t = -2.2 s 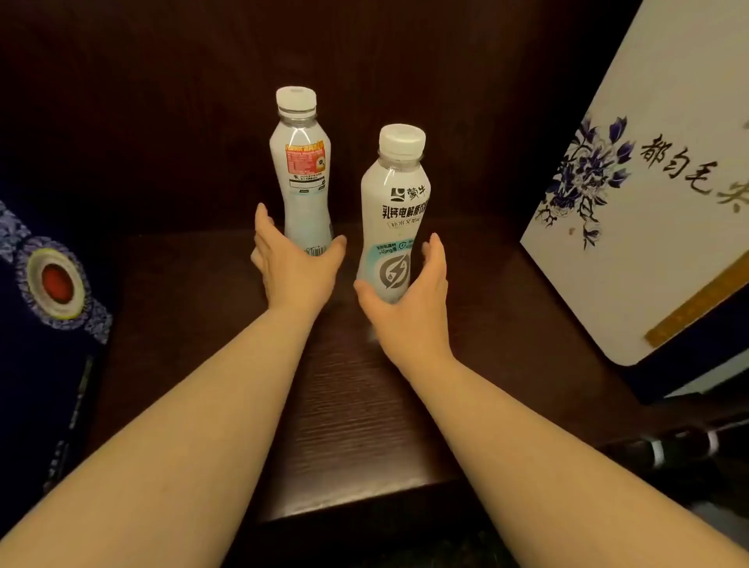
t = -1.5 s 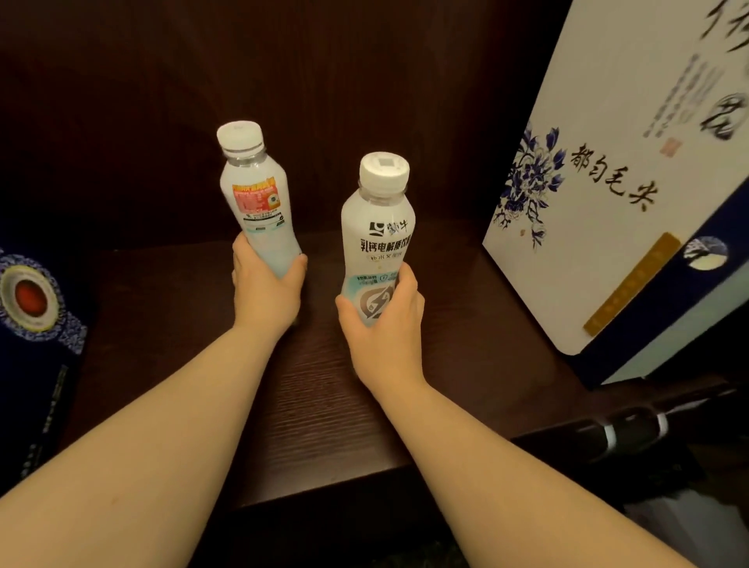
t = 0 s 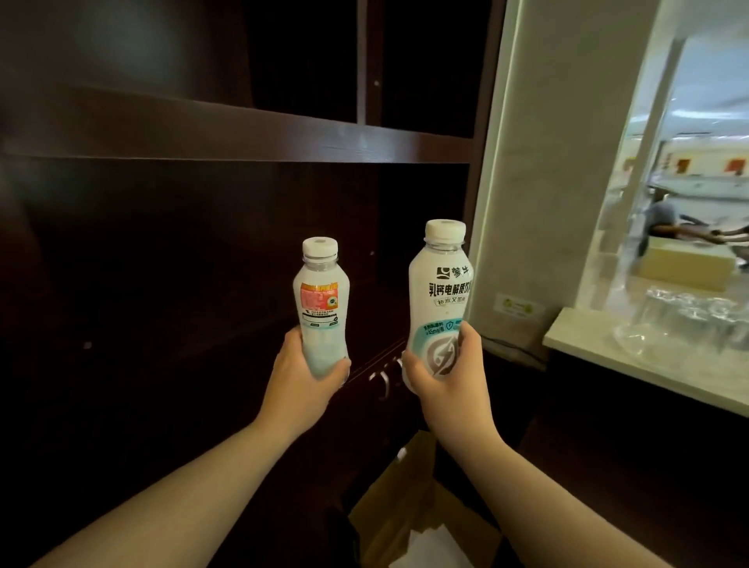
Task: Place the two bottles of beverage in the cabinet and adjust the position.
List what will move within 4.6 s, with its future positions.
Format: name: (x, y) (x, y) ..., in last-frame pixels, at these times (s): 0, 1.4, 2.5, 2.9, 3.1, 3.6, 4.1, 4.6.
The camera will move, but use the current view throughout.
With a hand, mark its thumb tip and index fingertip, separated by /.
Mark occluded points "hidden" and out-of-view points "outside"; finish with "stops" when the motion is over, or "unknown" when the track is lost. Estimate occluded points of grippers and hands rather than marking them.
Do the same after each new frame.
white drink bottle with teal label: (322, 310) (309, 313) (308, 311) (310, 312) (313, 313) (315, 313) (323, 316) (333, 323)
white drink bottle with teal label: (439, 302) (355, 312) stops
left hand: (349, 363)/(316, 329) (327, 332)/(304, 327) (326, 336)/(298, 322) (328, 337)/(301, 324) (335, 336)/(305, 327) (337, 336)/(308, 326) (339, 343)/(319, 329) (352, 353)/(330, 334)
right hand: (405, 354)/(444, 316) (349, 336)/(357, 318) stops

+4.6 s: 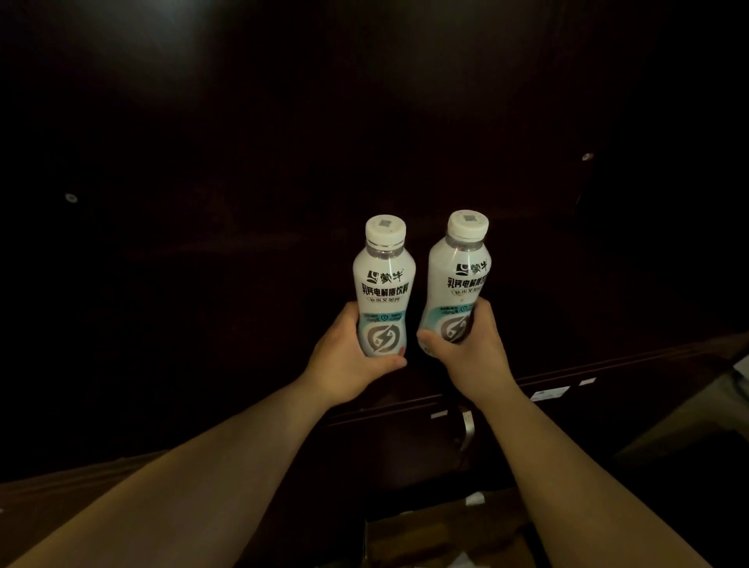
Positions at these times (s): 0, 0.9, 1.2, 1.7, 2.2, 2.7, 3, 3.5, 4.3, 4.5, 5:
white drink bottle with teal label: (384, 290) (388, 300) (391, 307) (389, 310) (390, 307) (390, 308) (392, 308) (394, 308) (394, 308) (396, 309) (411, 323)
white drink bottle with teal label: (456, 285) (450, 295) (455, 301) (456, 302) (457, 303) (456, 301) (458, 303) (460, 303) (461, 304) (462, 305) (462, 314)
left hand: (405, 362)/(379, 307) (396, 375)/(374, 320) (393, 384)/(377, 326) (391, 389)/(378, 330) (397, 389)/(377, 329) (390, 382)/(379, 330) (390, 383)/(379, 332) (393, 384)/(382, 330) (396, 388)/(376, 329) (400, 390)/(375, 326) (252, 414)/(248, 354)
right hand: (420, 336)/(456, 299) (428, 364)/(442, 309) (434, 370)/(444, 314) (434, 373)/(446, 317) (437, 370)/(448, 313) (443, 364)/(449, 321) (443, 365)/(451, 321) (443, 366)/(452, 320) (440, 373)/(454, 318) (442, 373)/(457, 318) (440, 418)/(462, 399)

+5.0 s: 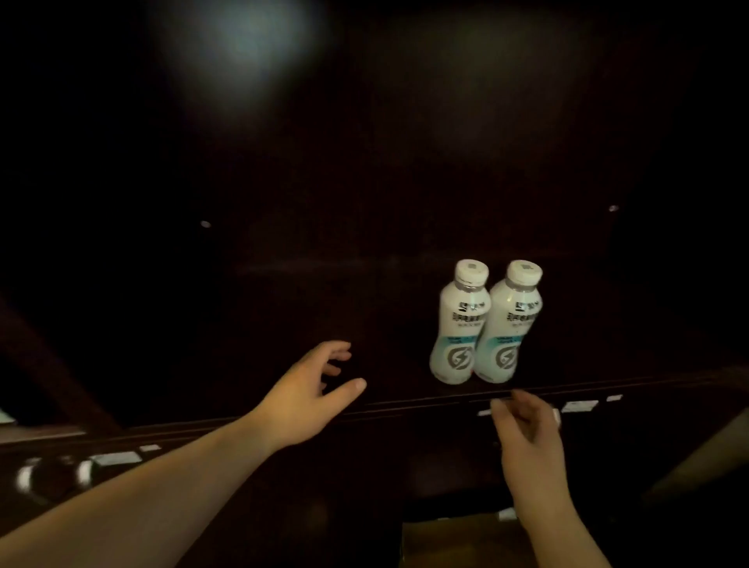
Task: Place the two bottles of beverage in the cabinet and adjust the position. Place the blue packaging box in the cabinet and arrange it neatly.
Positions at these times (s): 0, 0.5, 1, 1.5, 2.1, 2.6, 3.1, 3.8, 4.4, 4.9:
left hand: (362, 381)/(353, 342) outside unknown
right hand: (493, 399)/(509, 388) outside outside outside outside outside outside outside outside outside

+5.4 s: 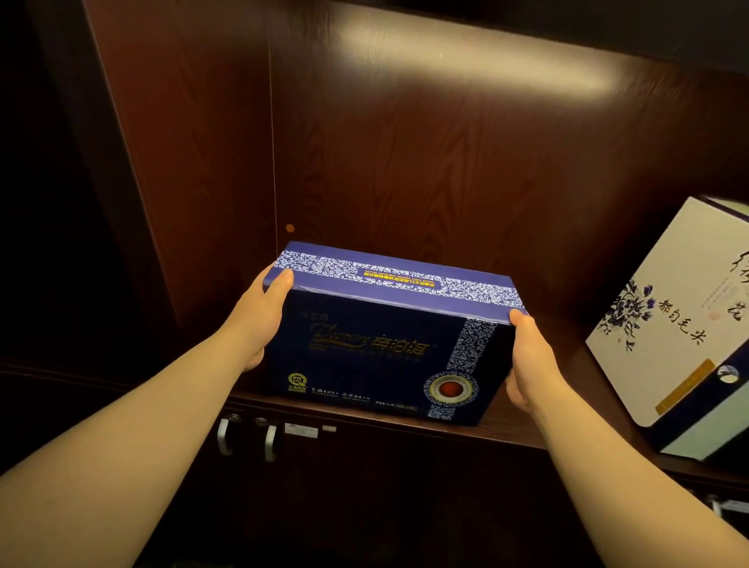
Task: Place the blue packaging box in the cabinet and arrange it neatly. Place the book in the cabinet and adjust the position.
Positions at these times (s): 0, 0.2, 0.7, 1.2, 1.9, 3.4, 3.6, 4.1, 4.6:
blue patterned packaging box: (392, 336) (392, 335) (393, 336) (392, 338) (395, 337) (462, 328) stops
white and blue floral book-shaped box: (680, 328) (680, 328) (680, 328) (680, 328) (680, 328) outside outside (719, 311) (700, 328)
left hand: (287, 270)/(290, 260) (288, 270)/(291, 261) (288, 267)/(267, 247) (287, 269)/(284, 262) (289, 270)/(281, 259) (709, 209)/(702, 219) (689, 206)/(661, 200) (647, 241)/(603, 221) (640, 282)/(586, 225)
right hand: (509, 310)/(495, 309) (511, 311)/(497, 308) (510, 310)/(496, 308) (511, 314)/(497, 310) (511, 313)/(498, 303) (745, 345)/outside outside outside (744, 349)/(721, 311)

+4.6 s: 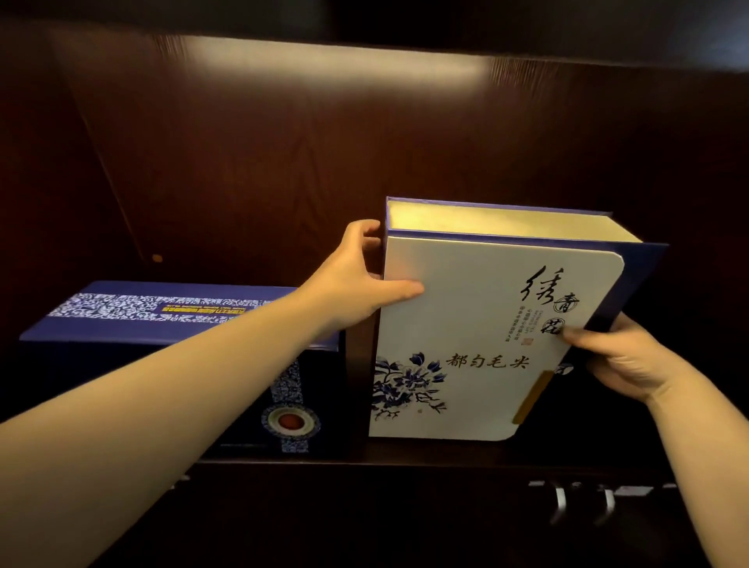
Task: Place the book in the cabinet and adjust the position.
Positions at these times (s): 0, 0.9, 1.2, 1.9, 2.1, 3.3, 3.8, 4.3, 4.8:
left hand: (422, 285)/(384, 227) (415, 308)/(393, 242) (411, 305)/(390, 240) (405, 304)/(387, 239) (405, 302)/(384, 235) (314, 367)/(341, 279) (399, 326)/(385, 254) (398, 329)/(385, 253) (341, 362)/(335, 289)
right hand: (562, 340)/(551, 298) (561, 353)/(555, 305) (549, 346)/(557, 300) (548, 341)/(553, 300) (554, 343)/(552, 299) (553, 363)/(536, 320) (545, 366)/(532, 324) (550, 368)/(539, 324) (533, 391)/(589, 361)

